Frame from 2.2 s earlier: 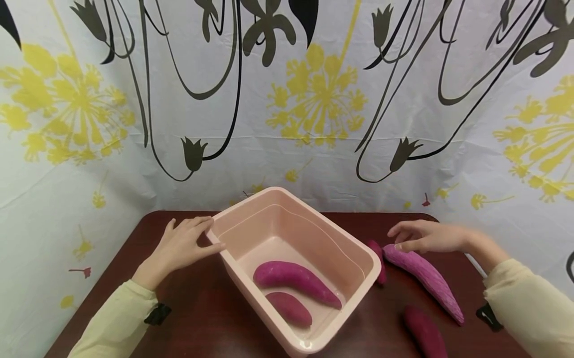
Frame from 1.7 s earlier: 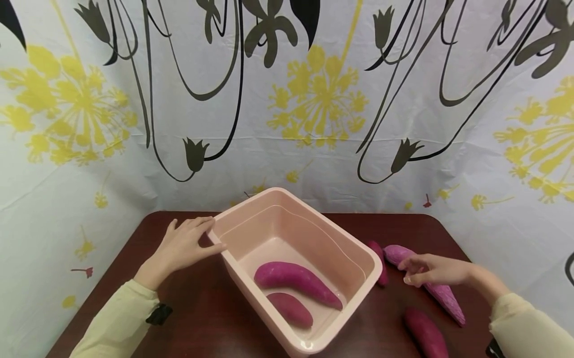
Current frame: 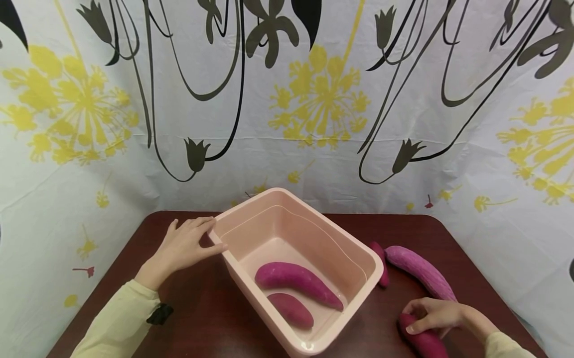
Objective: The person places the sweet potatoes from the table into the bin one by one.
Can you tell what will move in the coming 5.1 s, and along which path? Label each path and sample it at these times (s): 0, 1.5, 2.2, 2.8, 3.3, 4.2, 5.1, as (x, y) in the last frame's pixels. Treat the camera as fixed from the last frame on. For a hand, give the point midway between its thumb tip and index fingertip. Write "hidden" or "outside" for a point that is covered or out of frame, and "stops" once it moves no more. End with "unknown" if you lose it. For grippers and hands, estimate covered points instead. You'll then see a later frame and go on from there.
short dark red sweet potato: (424, 338) (429, 321) (429, 293) (423, 266) (406, 243) (371, 221) (319, 217)
right hand: (413, 323) (412, 302) (411, 276) (404, 251) (389, 232) (353, 214) (303, 212)

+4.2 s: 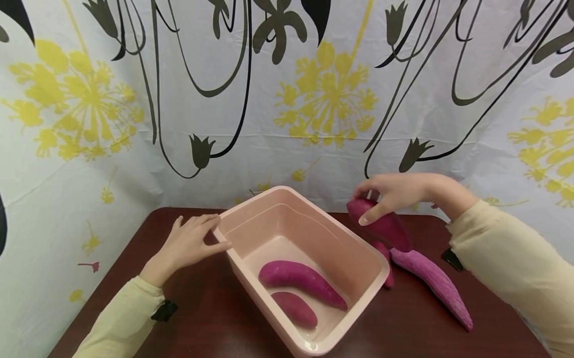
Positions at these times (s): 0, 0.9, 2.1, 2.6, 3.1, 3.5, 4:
short dark red sweet potato: (379, 223) (326, 217) (294, 233) (294, 240) (296, 246) (296, 252) (295, 252)
right hand: (361, 215) (309, 211) (280, 228) (281, 236) (285, 245) (285, 253) (284, 253)

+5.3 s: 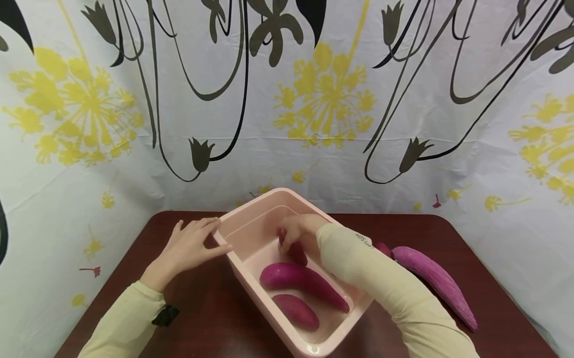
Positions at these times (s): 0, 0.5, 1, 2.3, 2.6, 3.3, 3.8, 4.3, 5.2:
short crimson sweet potato: (384, 252) (384, 252) (384, 252) (384, 252) (384, 252) (384, 252) (384, 252) (384, 252) (391, 269)
right hand: (285, 247) (285, 230) (294, 217) (361, 202) (369, 210) (375, 226) (379, 236) (384, 242) (383, 252)

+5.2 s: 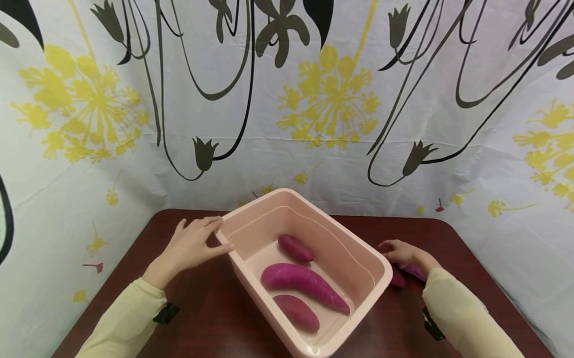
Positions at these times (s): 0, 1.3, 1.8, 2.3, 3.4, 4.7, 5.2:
short crimson sweet potato: (393, 272) (393, 276) (396, 281) (401, 283) (426, 275) (445, 255) (443, 241)
right hand: (385, 255) (379, 262) (385, 266) (393, 269) (418, 266) (435, 244) (431, 231)

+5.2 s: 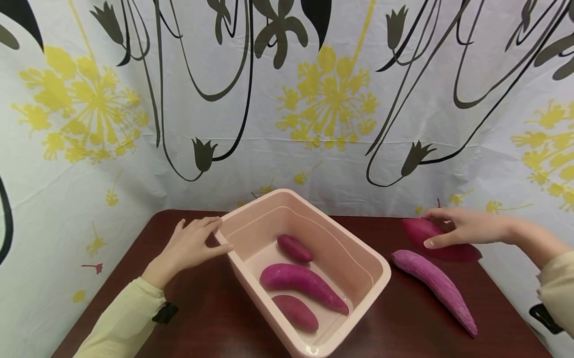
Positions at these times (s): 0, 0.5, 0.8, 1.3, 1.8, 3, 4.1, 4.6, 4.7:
short crimson sweet potato: (440, 241) (423, 226) (408, 219) (381, 213) (352, 214) (292, 227) (285, 251) (290, 259) (290, 259)
right hand: (429, 231) (409, 221) (394, 214) (369, 209) (339, 209) (283, 225) (279, 250) (284, 261) (284, 261)

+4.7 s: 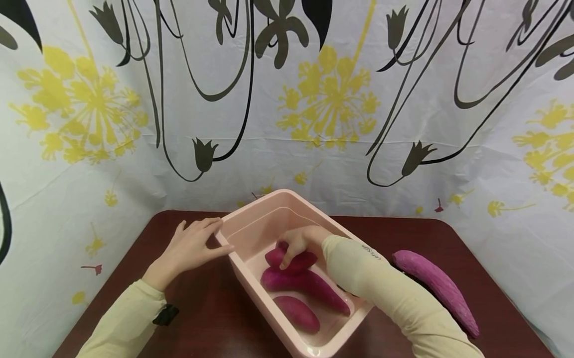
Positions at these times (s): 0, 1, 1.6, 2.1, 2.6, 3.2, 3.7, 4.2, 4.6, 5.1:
right hand: (285, 261) (287, 251) (283, 242) (282, 235) (294, 226) (316, 222) (340, 216) (365, 218) (384, 224) (401, 233)

